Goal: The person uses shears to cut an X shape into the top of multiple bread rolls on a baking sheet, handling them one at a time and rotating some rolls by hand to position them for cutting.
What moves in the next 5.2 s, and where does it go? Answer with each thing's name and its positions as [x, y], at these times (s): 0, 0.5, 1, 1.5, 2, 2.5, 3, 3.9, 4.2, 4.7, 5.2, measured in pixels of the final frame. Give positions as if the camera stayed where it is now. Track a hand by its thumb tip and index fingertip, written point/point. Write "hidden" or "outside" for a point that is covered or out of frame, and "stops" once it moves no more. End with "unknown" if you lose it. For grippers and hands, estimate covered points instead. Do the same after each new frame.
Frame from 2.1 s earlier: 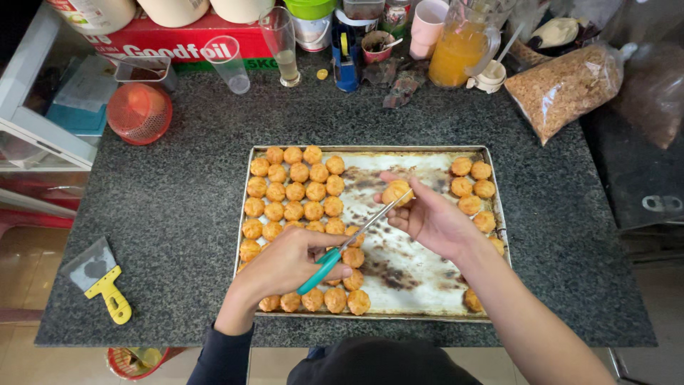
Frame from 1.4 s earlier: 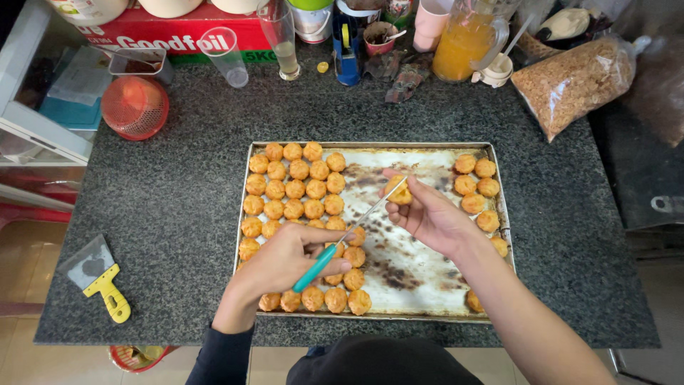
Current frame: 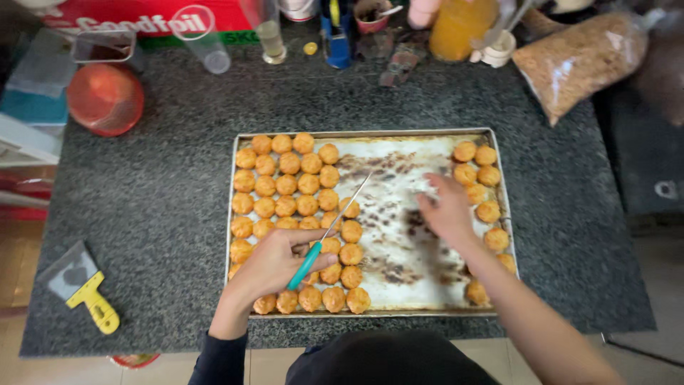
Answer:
teal-handled shears: [321, 241] [356, 250] [355, 260] [348, 271] [343, 267] [347, 266] [347, 267] [315, 248] [309, 240] [331, 227] [351, 229]
golden bread roll: [476, 194] [473, 195] [451, 181] [421, 191] [419, 193] [413, 200] [406, 206] [384, 186] [355, 184] [351, 187] [351, 187]
left hand: [331, 263]/[330, 238] [371, 273]/[366, 242] [367, 289]/[371, 254] [357, 306]/[364, 268] [351, 299]/[352, 263] [355, 298]/[354, 258] [355, 299]/[357, 259] [330, 271]/[332, 240] [323, 261]/[323, 234] [346, 246]/[340, 221] [363, 250]/[356, 224]
right hand: [419, 196]/[426, 176] [467, 199]/[481, 185] [469, 169]/[448, 160] [445, 177]/[410, 168] [441, 176]/[408, 168] [429, 184]/[399, 179] [422, 186]/[390, 183] [384, 188]/[377, 169] [352, 191]/[355, 174] [423, 179]/[433, 154] [464, 181]/[467, 159]

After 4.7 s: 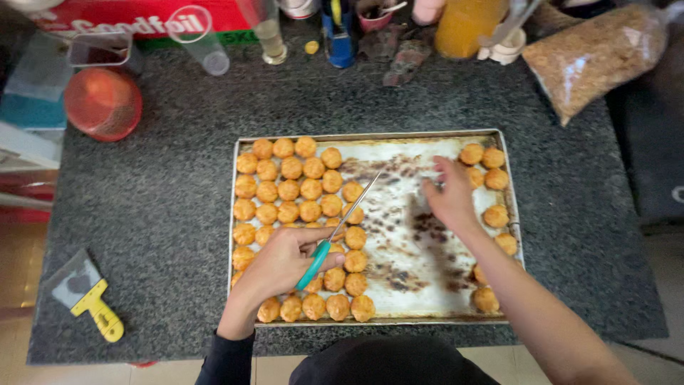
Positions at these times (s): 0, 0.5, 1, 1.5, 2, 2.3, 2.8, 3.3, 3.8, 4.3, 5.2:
teal-handled shears: [330, 240] [351, 242] [337, 260] [339, 270] [336, 269] [340, 263] [339, 267] [333, 260] [336, 262] [340, 261] [306, 226]
golden bread roll: [473, 178] [470, 174] [425, 173] [412, 183] [406, 189] [393, 196] [394, 200] [399, 197] [397, 191] [389, 202] [367, 164]
left hand: [346, 260]/[340, 232] [363, 264]/[357, 236] [347, 288]/[353, 255] [350, 304]/[358, 267] [345, 299]/[344, 257] [349, 295]/[346, 254] [349, 298]/[347, 257] [347, 289]/[350, 253] [345, 290]/[343, 257] [350, 286]/[345, 267] [316, 247]/[307, 229]
right hand: [426, 183]/[436, 158] [469, 186]/[472, 163] [447, 174]/[418, 150] [433, 174]/[401, 167] [426, 179]/[398, 166] [413, 184]/[385, 177] [415, 181]/[380, 181] [413, 184]/[386, 179] [416, 179]/[390, 177] [406, 187]/[383, 184] [368, 165]/[369, 152]

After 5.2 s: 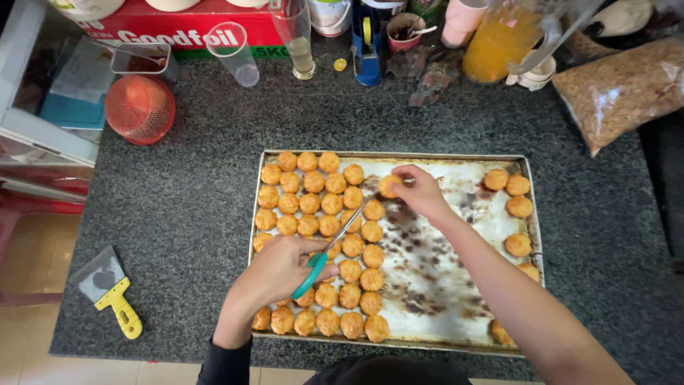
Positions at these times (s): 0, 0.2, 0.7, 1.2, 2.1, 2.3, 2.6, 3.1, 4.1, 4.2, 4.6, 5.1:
teal-handled shears: [328, 248] [327, 247] [352, 242] [363, 246] [338, 298] [338, 299] [339, 297] [345, 294] [345, 285] [344, 281] [324, 255] [322, 240]
golden bread roll: [390, 186] [376, 187] stops
golden bread roll: [496, 180] [496, 180] [496, 180] [484, 163] [414, 199] [417, 201] [418, 204] [413, 212] [414, 214] [414, 210] [407, 163] [375, 164]
left hand: [337, 271]/[328, 251] [336, 269]/[327, 254] [362, 263]/[354, 239] [375, 271]/[364, 245] [352, 330]/[361, 290] [349, 330]/[358, 291] [348, 330]/[353, 288] [356, 329]/[357, 282] [360, 317]/[363, 278] [357, 310]/[361, 274] [340, 279]/[339, 247] [335, 259]/[332, 235]
right hand: [391, 188]/[393, 174] [378, 185]/[380, 176] [453, 174]/[464, 155] [478, 171]/[484, 150] [437, 194]/[403, 182] [440, 195]/[405, 186] [441, 198]/[410, 186] [433, 206]/[405, 195] [428, 204]/[397, 202] [428, 203]/[401, 197] [407, 171]/[410, 154] [369, 172]/[383, 155]

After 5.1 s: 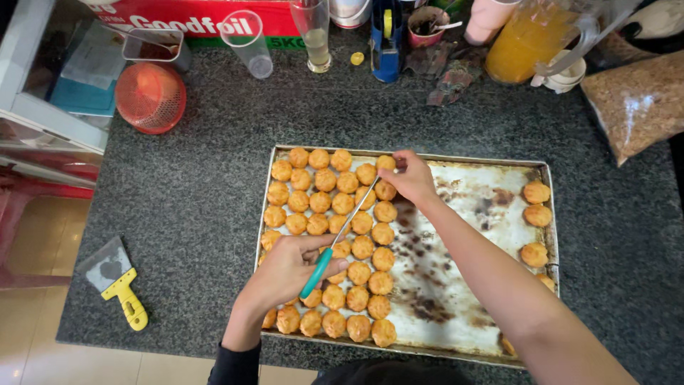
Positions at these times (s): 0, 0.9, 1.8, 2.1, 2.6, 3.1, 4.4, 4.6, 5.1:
teal-handled shears: [332, 245] [461, 302] [447, 356] [410, 370] [380, 370] [384, 365] [359, 369] [358, 373] [378, 367]
golden bread roll: hidden [553, 337] [593, 313] [532, 317] [485, 320] [460, 326] [428, 328] [414, 354] [413, 365]
left hand: [346, 265]/[342, 239] [469, 334]/[459, 301] outside/[460, 345] outside/[421, 362] outside/[397, 357] outside/[393, 350] outside/[366, 361] outside/[362, 365] outside/[386, 354]
right hand: [379, 173]/[394, 156] [524, 304]/[531, 291] [579, 275]/[548, 244] [544, 270]/[496, 249] [506, 272]/[459, 253] [475, 279]/[434, 268] [418, 322]/[421, 298] [407, 348]/[414, 327] [463, 348]/[472, 321]

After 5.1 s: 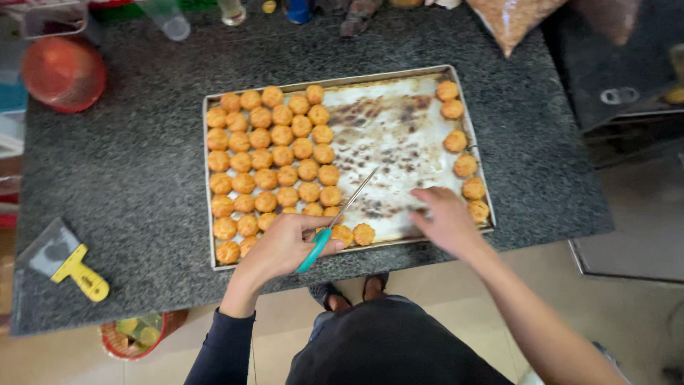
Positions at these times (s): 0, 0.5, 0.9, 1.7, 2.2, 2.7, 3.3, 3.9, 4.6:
teal-handled shears: [330, 226] [356, 213] [357, 210] [332, 204] [327, 207] [325, 209] [332, 205] [331, 208] [325, 206]
golden bread roll: [454, 211] [452, 204] [433, 141] [400, 122] [395, 122] [393, 127] [386, 143] [384, 144] [388, 141]
left hand: [344, 246]/[337, 219] [368, 235]/[357, 211] [368, 234]/[371, 209] [344, 232]/[348, 199] [338, 235]/[341, 203] [337, 237]/[340, 206] [343, 234]/[340, 198] [341, 237]/[337, 203] [338, 231]/[341, 198]
right hand: [411, 217]/[414, 194] [448, 212]/[449, 191] [453, 134]/[429, 119] [421, 117]/[396, 101] [417, 112]/[390, 98] [415, 117]/[386, 105] [404, 130]/[375, 123] [402, 128]/[371, 129] [403, 129]/[377, 125]

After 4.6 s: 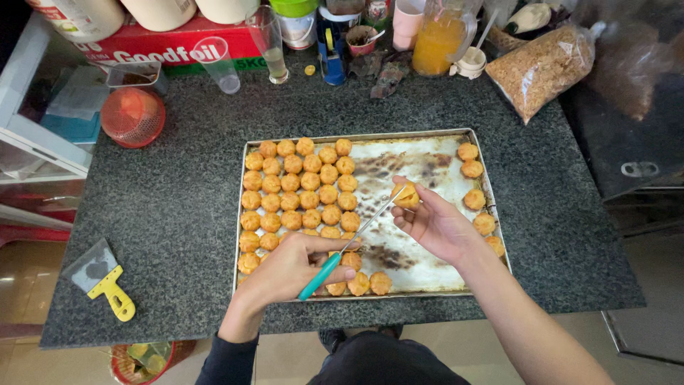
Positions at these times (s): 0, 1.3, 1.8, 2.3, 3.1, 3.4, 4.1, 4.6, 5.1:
teal-handled shears: [342, 251] [396, 256] [393, 259] [368, 262] [364, 263] [366, 261] [365, 262] [342, 261] [330, 268]
golden bread roll: [405, 196] hidden hidden [374, 261] stops
golden bread roll: hidden [494, 264] [491, 220] [443, 200] [423, 214] [427, 208] [423, 210] [402, 222] [372, 238]
left hand: [352, 276]/[357, 245] [404, 277]/[397, 252] [404, 278]/[397, 256] [376, 289]/[380, 264] [371, 291]/[371, 257] [375, 291]/[373, 255] [375, 287]/[381, 257] [354, 284]/[357, 257] [343, 288]/[340, 263]
right hand: [419, 186]/[395, 180] [489, 274]/[502, 254] [513, 218]/[489, 209] [467, 188]/[433, 183] [439, 197]/[411, 199] [445, 192]/[414, 196] [439, 195]/[408, 191] [399, 228]/[395, 209] [372, 246]/[373, 221]

